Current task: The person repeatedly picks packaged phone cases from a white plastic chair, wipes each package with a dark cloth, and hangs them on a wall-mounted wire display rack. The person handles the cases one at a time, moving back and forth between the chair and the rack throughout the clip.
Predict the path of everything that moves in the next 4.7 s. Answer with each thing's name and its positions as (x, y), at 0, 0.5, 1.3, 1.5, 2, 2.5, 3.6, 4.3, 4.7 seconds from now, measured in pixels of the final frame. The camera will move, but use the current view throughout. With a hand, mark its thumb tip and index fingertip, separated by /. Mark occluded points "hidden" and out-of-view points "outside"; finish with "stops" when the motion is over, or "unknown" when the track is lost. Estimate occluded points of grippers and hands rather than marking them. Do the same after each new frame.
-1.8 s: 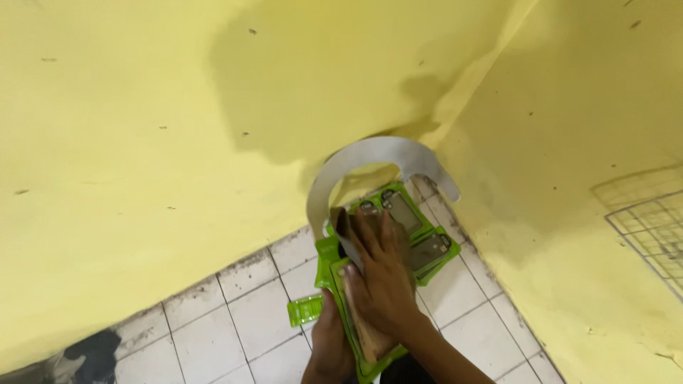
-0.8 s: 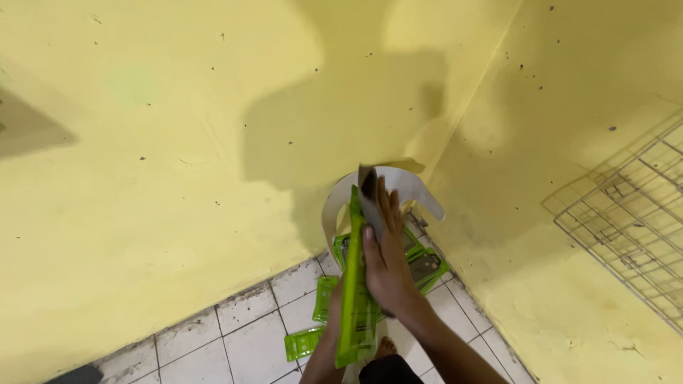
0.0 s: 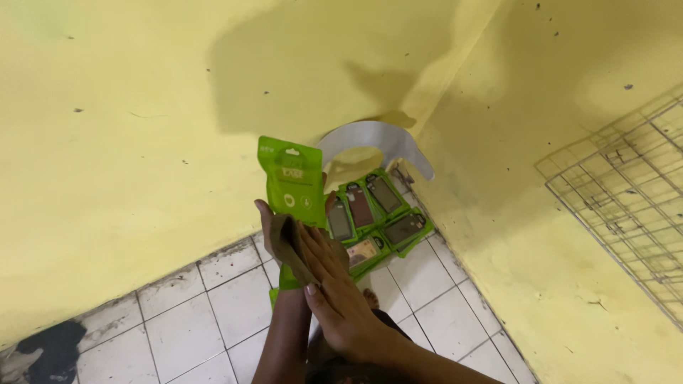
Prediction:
dark gray-brown cloth: (299, 247) (373, 182) (362, 214) (365, 218) (355, 215) stops
pink phone case in green package: (295, 205) (372, 251) (361, 260) (358, 263) (269, 327) outside outside hidden hidden
left hand: (257, 209)/(289, 179) (377, 229)/(361, 200) (358, 240)/(330, 235) (353, 246)/(326, 239) (253, 328)/(215, 336) outside outside unknown
right hand: (309, 287)/(298, 241) (385, 191)/(375, 191) (372, 216)/(376, 213) (380, 215)/(385, 210) (265, 311)/(243, 288) outside outside unknown

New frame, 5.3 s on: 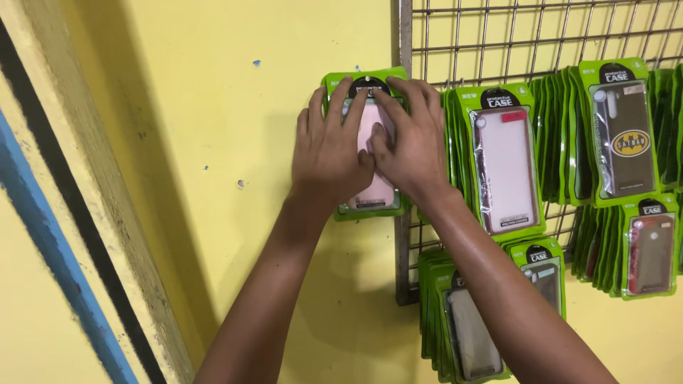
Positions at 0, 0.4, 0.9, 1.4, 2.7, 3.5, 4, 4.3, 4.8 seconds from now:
pink phone case in green package: (368, 144) (372, 145) (288, 157) stops
left hand: (360, 153)/(361, 89) (370, 141)/(362, 88) outside outside outside outside outside outside outside
right hand: (381, 131)/(378, 93) (380, 136)/(377, 99) outside outside outside outside outside outside outside

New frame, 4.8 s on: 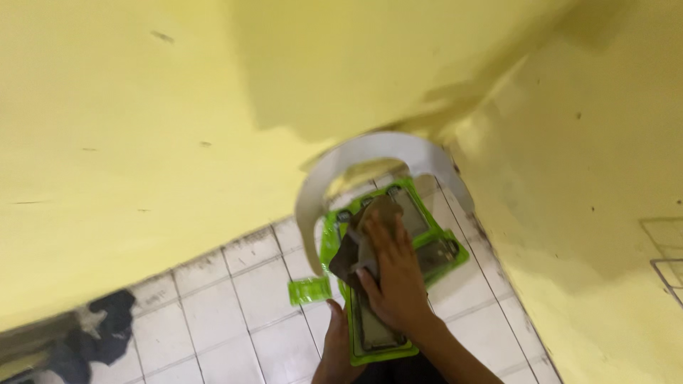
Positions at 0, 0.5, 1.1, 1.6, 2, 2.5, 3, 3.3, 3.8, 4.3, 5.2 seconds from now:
dark gray-brown cloth: (365, 240) (374, 344) outside (399, 311) (428, 263) (378, 234) (372, 252) stops
smoky gray phone case in green package: (376, 304) (305, 316) (316, 315) (342, 276) (371, 286) (380, 318) (362, 326) (341, 337) (249, 286) outside hidden
left hand: (327, 304)/(368, 287) outside/(247, 337) outside/(336, 348) (374, 349)/(338, 300) (353, 302)/(340, 289) (355, 315)/(350, 304) (328, 341)/(321, 324) (308, 377)/(294, 353) (216, 345)/(189, 320) unknown
right hand: (358, 268)/(369, 221) (392, 360)/(394, 305) outside (402, 344)/(388, 323) (424, 259)/(424, 262) (387, 252)/(381, 235) (362, 295)/(354, 285) (305, 346)/(293, 324) (239, 323)/(213, 294) outside unknown

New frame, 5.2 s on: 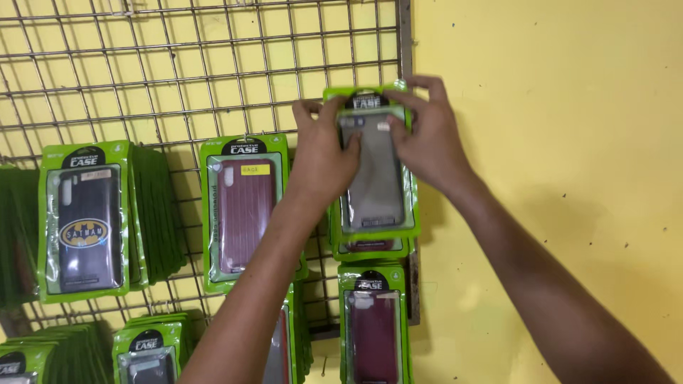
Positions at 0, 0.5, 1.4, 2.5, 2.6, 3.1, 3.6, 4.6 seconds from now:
smoky gray phone case in green package: (372, 165) (341, 14) (340, 37) hidden hidden hidden hidden hidden
left hand: (355, 136)/(344, 96) outside (326, 45)/outside outside outside outside outside outside
right hand: (394, 121)/(390, 95) outside (353, 14)/outside outside outside outside outside outside

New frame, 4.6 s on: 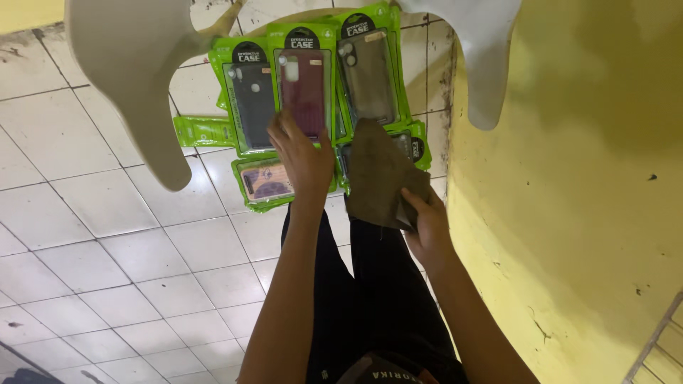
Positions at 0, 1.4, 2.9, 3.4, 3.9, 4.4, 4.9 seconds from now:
dark gray-brown cloth: (382, 179) outside outside (281, 383) (317, 197) (283, 282) (283, 282)
maroon phone case in green package: (303, 91) outside outside (311, 258) (305, 273) (244, 379) outside
right hand: (406, 191)/(406, 177) outside outside outside/(279, 363) (334, 227)/(329, 189) (238, 382)/(249, 346) outside

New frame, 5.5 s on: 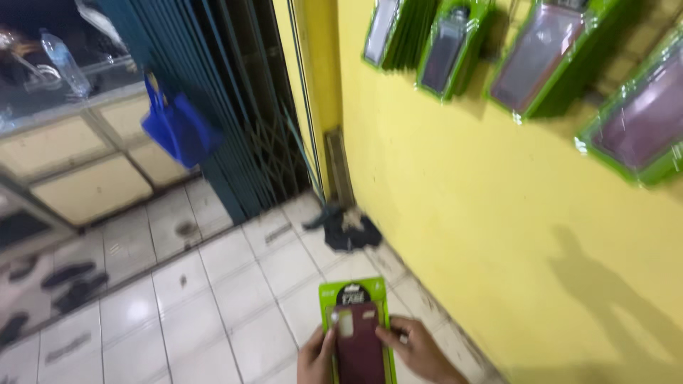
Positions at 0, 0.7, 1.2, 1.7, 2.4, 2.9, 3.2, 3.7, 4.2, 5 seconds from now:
maroon phone case in green package: (357, 339) (543, 40) outside outside outside hidden hidden hidden hidden hidden
left hand: (334, 331)/(339, 319) (490, 94)/(487, 29) unknown
right hand: (376, 333)/(375, 334) (533, 86)/(630, 17) unknown

